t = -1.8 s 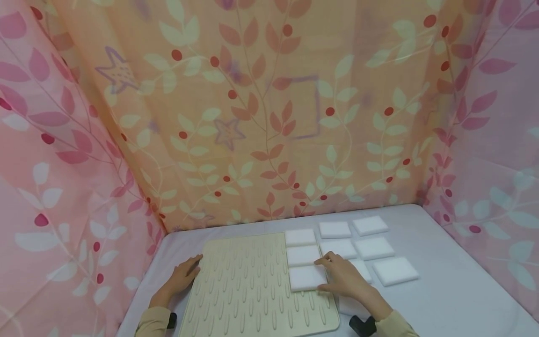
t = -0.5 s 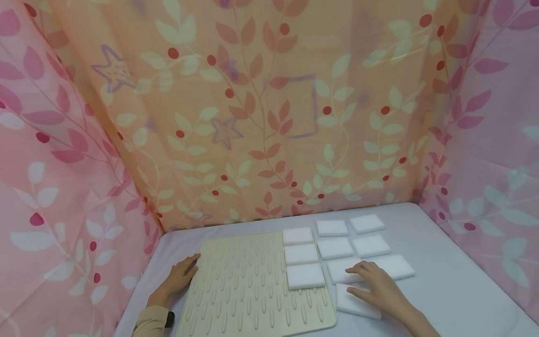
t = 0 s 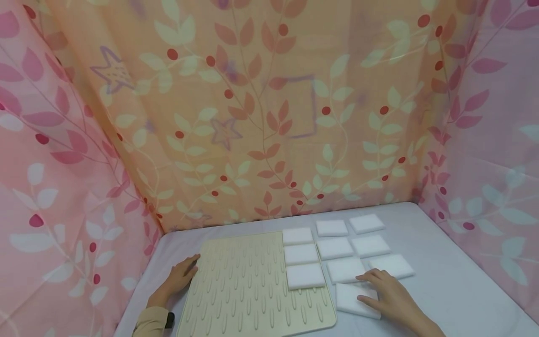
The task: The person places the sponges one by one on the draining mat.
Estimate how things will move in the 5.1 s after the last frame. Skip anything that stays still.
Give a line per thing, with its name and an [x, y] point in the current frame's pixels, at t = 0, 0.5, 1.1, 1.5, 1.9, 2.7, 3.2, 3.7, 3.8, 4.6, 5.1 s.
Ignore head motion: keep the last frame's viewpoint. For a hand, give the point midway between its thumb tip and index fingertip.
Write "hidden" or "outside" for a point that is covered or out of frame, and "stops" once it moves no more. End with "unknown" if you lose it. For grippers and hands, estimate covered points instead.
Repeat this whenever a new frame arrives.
white rectangular sponge: [357, 301] [357, 301] [358, 300] [357, 299] [347, 299] [326, 298] [315, 301] stops
right hand: [357, 291] [363, 301] [366, 304] [365, 303] [356, 302] [333, 299] [322, 302] [318, 304] [318, 304] [329, 300] [343, 286]

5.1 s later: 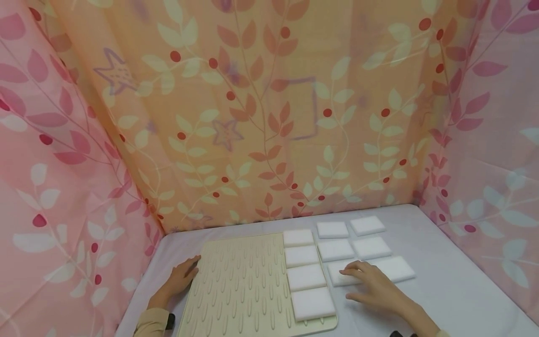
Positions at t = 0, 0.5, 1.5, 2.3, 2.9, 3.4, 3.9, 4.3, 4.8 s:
white rectangular sponge: [367, 226] [367, 226] [367, 226] [367, 226] [367, 226] [364, 224] [364, 224] [362, 220] [358, 217]
right hand: [344, 287] [354, 262] [374, 236] [373, 225] [372, 223] [371, 223] [370, 225] [369, 222] [365, 219]

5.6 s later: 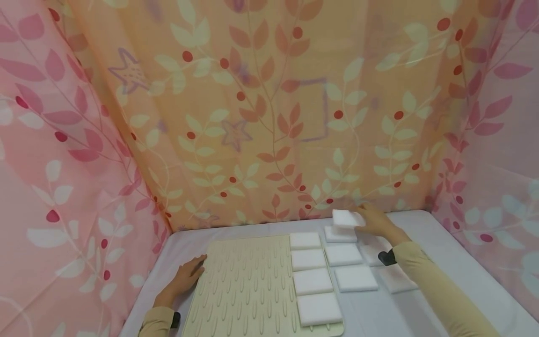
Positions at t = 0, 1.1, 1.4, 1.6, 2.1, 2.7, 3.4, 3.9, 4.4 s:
white rectangular sponge: [348, 219] [316, 222] [307, 226] [302, 229] [292, 231] [282, 234] [272, 239] stops
right hand: [353, 220] [320, 224] [310, 228] [305, 231] [296, 234] [286, 236] [276, 241] stops

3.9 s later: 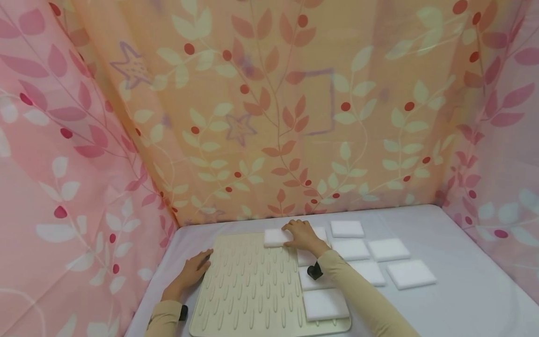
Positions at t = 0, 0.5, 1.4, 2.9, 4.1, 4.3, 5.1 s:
white rectangular sponge: [347, 228] [347, 228] [347, 228] [344, 230] [346, 223] [344, 222] [330, 221]
right hand: [282, 239] [284, 236] [313, 224] [349, 229] [350, 223] [349, 223] [335, 222]

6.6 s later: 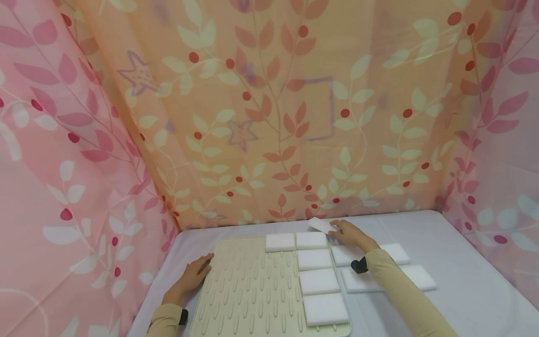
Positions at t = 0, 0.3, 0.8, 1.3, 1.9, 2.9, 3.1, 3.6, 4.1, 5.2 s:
white rectangular sponge: [323, 226] [321, 223] [314, 223] [305, 227] [295, 234] [277, 250] [275, 253] [275, 253] [274, 256] [275, 261]
right hand: [330, 230] [330, 226] [323, 225] [313, 230] [302, 237] [284, 252] [283, 255] [283, 255] [281, 257] [282, 262]

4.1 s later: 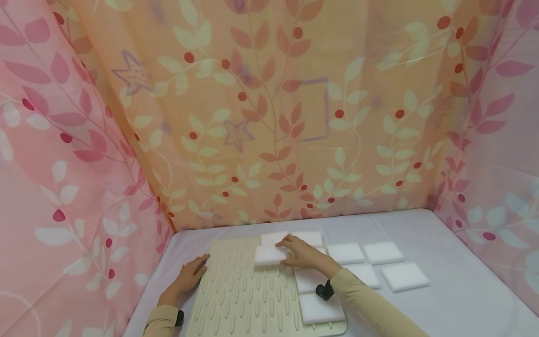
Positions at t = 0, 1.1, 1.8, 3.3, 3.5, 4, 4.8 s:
right hand: [277, 256] [278, 262] [284, 259] [325, 253] [330, 254] [344, 253] [374, 253]

